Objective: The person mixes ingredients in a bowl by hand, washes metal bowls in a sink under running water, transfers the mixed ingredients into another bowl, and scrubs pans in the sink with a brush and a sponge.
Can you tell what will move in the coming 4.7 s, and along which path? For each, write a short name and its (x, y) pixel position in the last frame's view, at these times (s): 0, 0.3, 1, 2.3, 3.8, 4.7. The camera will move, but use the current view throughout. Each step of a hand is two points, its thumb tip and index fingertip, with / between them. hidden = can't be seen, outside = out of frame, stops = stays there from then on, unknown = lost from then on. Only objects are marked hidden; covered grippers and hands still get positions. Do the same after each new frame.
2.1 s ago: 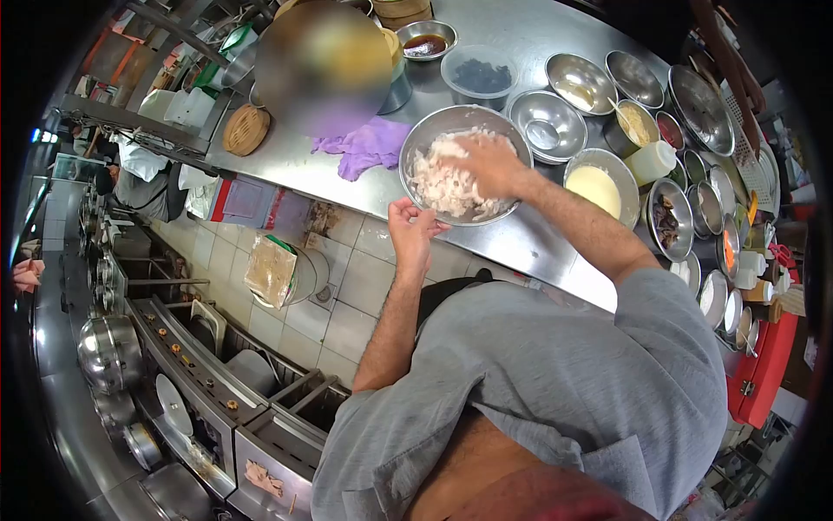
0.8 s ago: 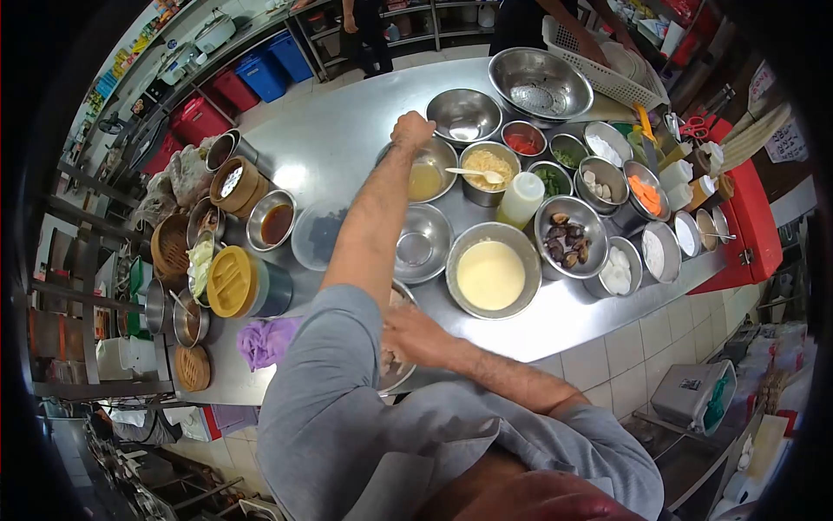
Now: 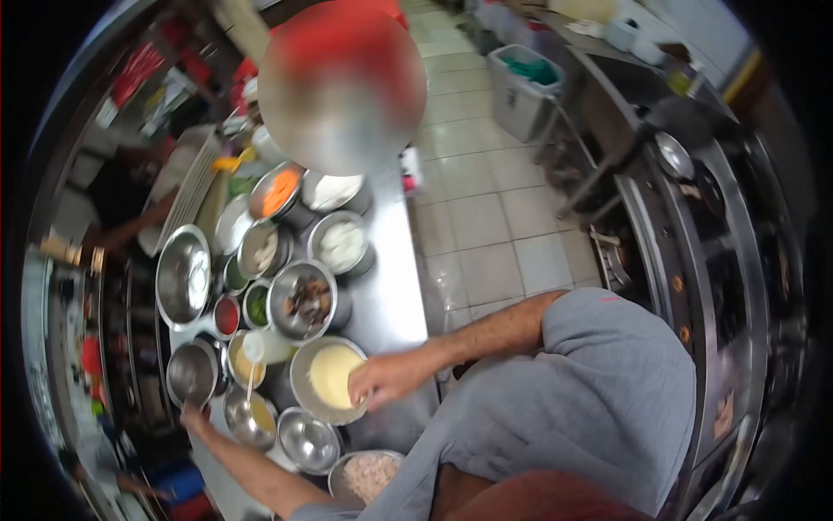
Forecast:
small steel bowl: (193, 374) (145, 385) (456, 46) (634, 79) (633, 60) (670, 102)
grey-green scouring sponge: hidden hidden hidden (626, 21) (638, 16) (668, 93)
white faucet handle: hidden hidden (696, 72) (690, 100) stops
left hand: (186, 393)/(191, 396) (147, 410)/(153, 412) (447, 33)/(439, 43) (628, 63)/(628, 67) (627, 50)/(629, 54) (662, 84)/(663, 90)
right hand: (373, 409)/(360, 405) (502, 205)/(496, 197) (613, 66)/(612, 66) (693, 101)/(692, 107) (640, 13)/(641, 15) (669, 92)/(672, 92)

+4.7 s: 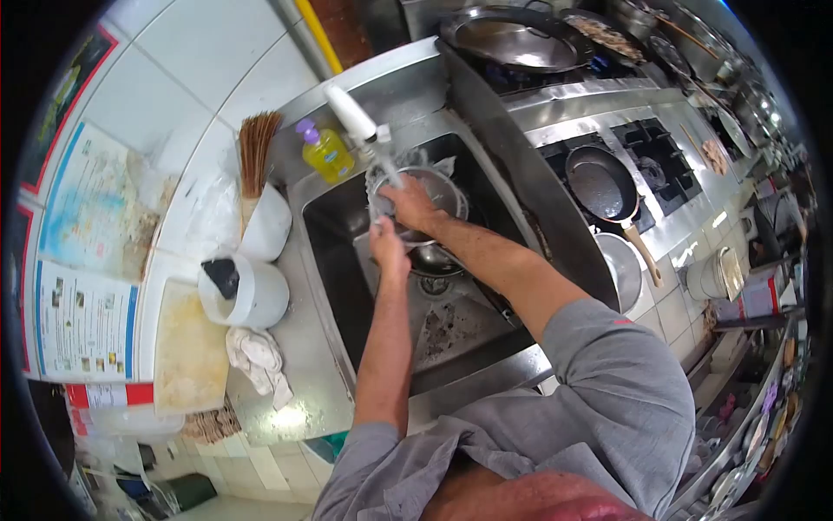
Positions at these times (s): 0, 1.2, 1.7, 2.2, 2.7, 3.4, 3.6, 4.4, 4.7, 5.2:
small steel bowl: (419, 204) (409, 290) (376, 281) (424, 214) (406, 214) (406, 222) (382, 204) (417, 220) (425, 217) (421, 208)
grey-green scouring sponge: (388, 199) (379, 246) (221, 273) stops
left hand: (381, 216)/(385, 212) (382, 280)/(373, 282) (359, 298)/(359, 300) (405, 168)/(401, 163) (382, 192)/(378, 183) (417, 242)/(420, 236) (411, 223)/(415, 219) (393, 194)/(389, 186) (400, 180)/(394, 170) (395, 170)/(388, 168)
right hand: (395, 202)/(387, 191) (378, 264)/(375, 252) (248, 240)/(250, 220) (446, 219)/(443, 213) (406, 183)/(402, 175) (369, 192)/(374, 189) (392, 232)/(389, 223) (408, 171)/(409, 161) (368, 159)/(368, 162) (375, 160)/(373, 160)

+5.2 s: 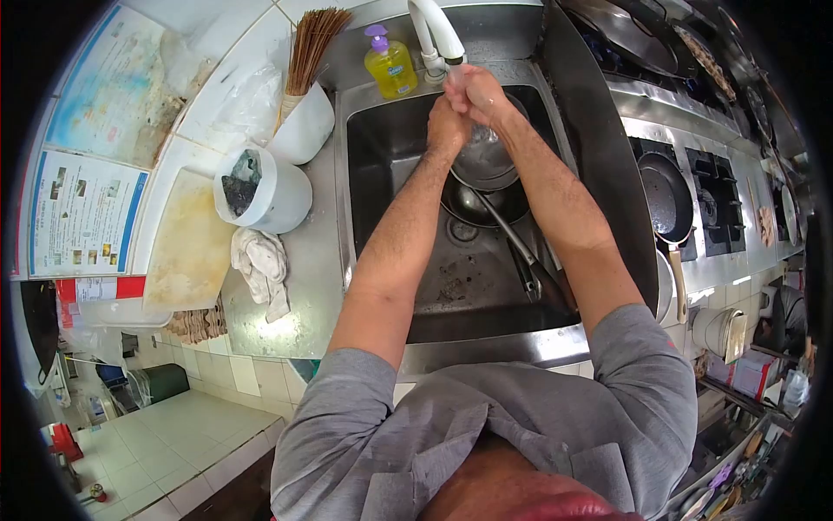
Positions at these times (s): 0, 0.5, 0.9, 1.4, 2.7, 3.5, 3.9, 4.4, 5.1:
small steel bowl: (482, 151) (444, 132) (400, 159) (451, 323) (731, 389) (760, 451) (764, 443) (730, 471) (726, 480)
purple cloth: hidden hidden hidden hidden (720, 481) (720, 481) (721, 478) (700, 486) (709, 520)
white faucet handle: hidden (458, 61) (453, 66) (517, 105) hidden hidden hidden hidden hidden
left hand: (466, 103)/(458, 99) (425, 115)/(426, 103) (362, 168)/(364, 149) (418, 299)/(424, 295) (729, 371)/(731, 363) (767, 435)/(767, 435) (770, 427)/(771, 426) (737, 462)/(737, 458) (708, 496)/(705, 496)
right hand: (449, 86)/(447, 85) (460, 63)/(466, 45) (456, 49)/(459, 68) (526, 316)/(521, 298) (648, 469)/(650, 467) (733, 478)/(734, 480) (734, 464)/(731, 471) (696, 483)/(701, 480) outside/(681, 520)

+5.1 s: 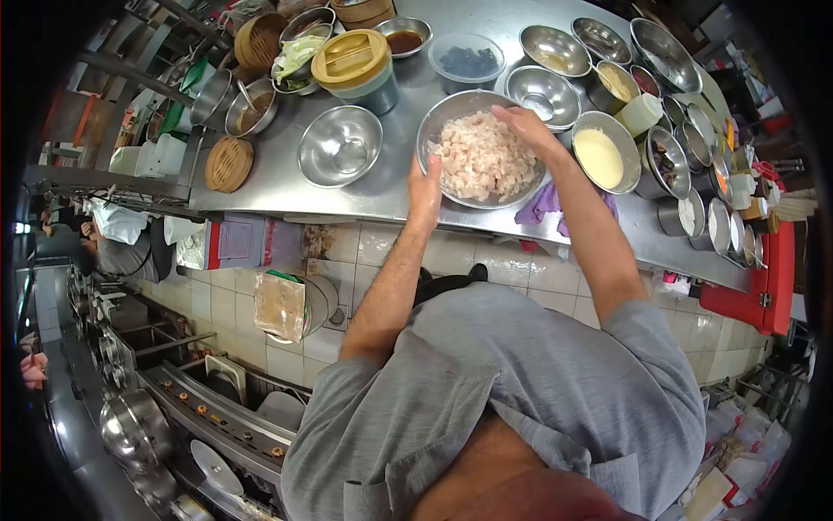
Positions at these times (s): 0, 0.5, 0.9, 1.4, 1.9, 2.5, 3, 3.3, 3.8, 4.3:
small steel bowl: (340, 146) (340, 146) (340, 146) (340, 146) (340, 146) (340, 146) (340, 146) (340, 146) (340, 146) (366, 142)
chopped raw meat mixture: (484, 156) (469, 162) (471, 168) (459, 162) (465, 169) (473, 159) (456, 148) (467, 159) (459, 154) (444, 147)
left hand: (435, 156)/(429, 144) (419, 151)/(419, 142) (421, 150)/(423, 142) (417, 149)/(421, 141) (419, 152)/(420, 145) (354, 67)/(340, 66) (425, 171)/(426, 162) (433, 184)/(421, 165) (350, 189)/(340, 189) (350, 175)/(342, 163)
right hand: (496, 107)/(498, 111) (462, 194)/(455, 180) (485, 118)/(479, 132) (471, 195)/(458, 180) (471, 187)/(445, 157) (499, 152)/(512, 123) (451, 160)/(455, 144) (482, 146)/(480, 151) (485, 127)/(469, 126) (436, 85)/(430, 83)

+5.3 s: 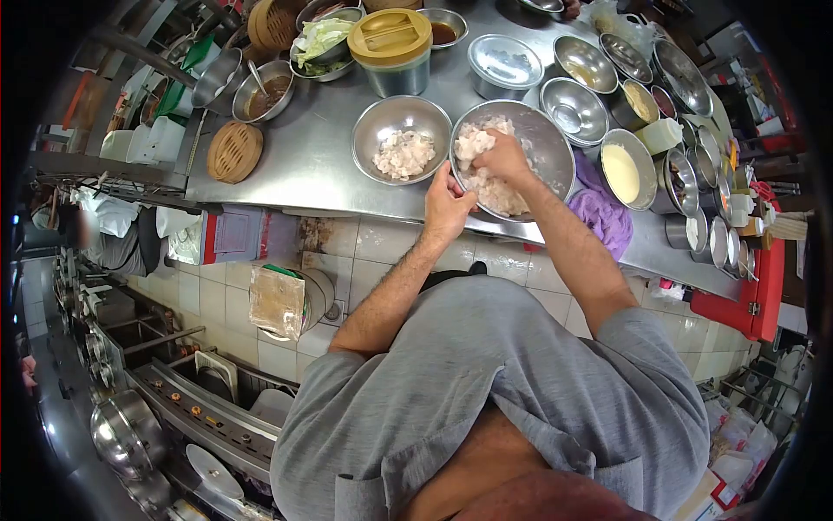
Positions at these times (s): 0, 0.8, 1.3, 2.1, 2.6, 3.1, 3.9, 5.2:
large steel mixing bowl: (512, 160) (512, 162) (529, 159) (335, 122) (323, 119) (327, 121) (311, 120) (339, 108)
chopped raw meat mixture: (492, 167) (490, 168) (514, 168) (322, 134) (342, 133) (373, 146) (356, 138) (396, 156)
left hand: (474, 194)/(454, 161) (484, 195)/(466, 175) (489, 208)/(482, 166) (337, 182)/(288, 157) (331, 183)/(274, 168) (333, 184)/(279, 168) (326, 179)/(271, 170) (346, 174)/(291, 155)
right hand: (480, 165)/(494, 131) (397, 145)/(385, 128) (512, 116)/(516, 101) (363, 157)/(336, 131) (413, 143)/(394, 127) (355, 132)/(341, 120) (420, 154)/(383, 146) (362, 152)/(350, 130)

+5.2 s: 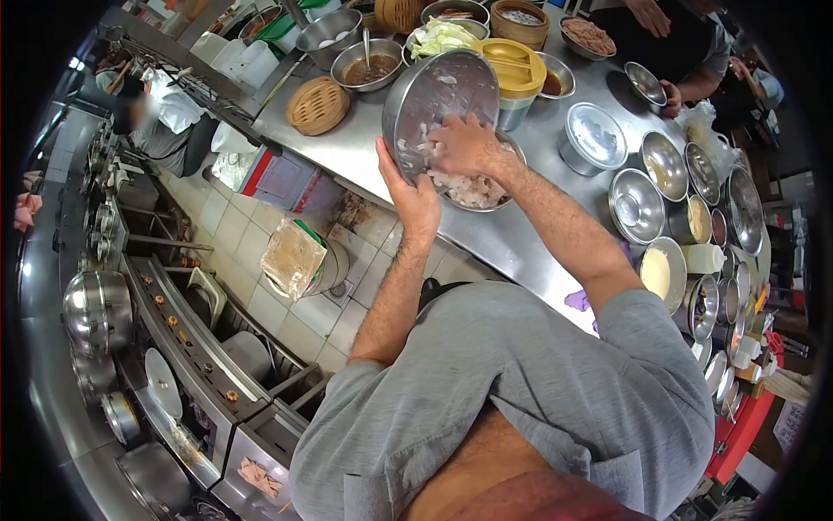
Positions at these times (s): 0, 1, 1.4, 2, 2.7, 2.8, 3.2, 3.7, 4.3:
large steel mixing bowl: (440, 117) (405, 99) (427, 102) (441, 102) (453, 103) (462, 101) (472, 101) (475, 91) (434, 82)
chopped raw meat mixture: (471, 184) (475, 165) (476, 180) stops
left hand: (419, 178)/(378, 139) (400, 164)/(345, 138) (419, 171)/(383, 138) (419, 169)/(391, 127) (417, 162)/(373, 113) (424, 161)/(380, 116) (428, 160)/(398, 121) (430, 145)/(392, 106) (413, 144)/(364, 111)
right hand: (440, 164)/(438, 139) (474, 198)/(462, 188) (445, 60)/(442, 53) (386, 144)/(381, 141) (452, 108)/(445, 100) (455, 109)/(450, 98) (456, 118)/(446, 107) (476, 125)/(471, 108) (475, 159)/(467, 143)

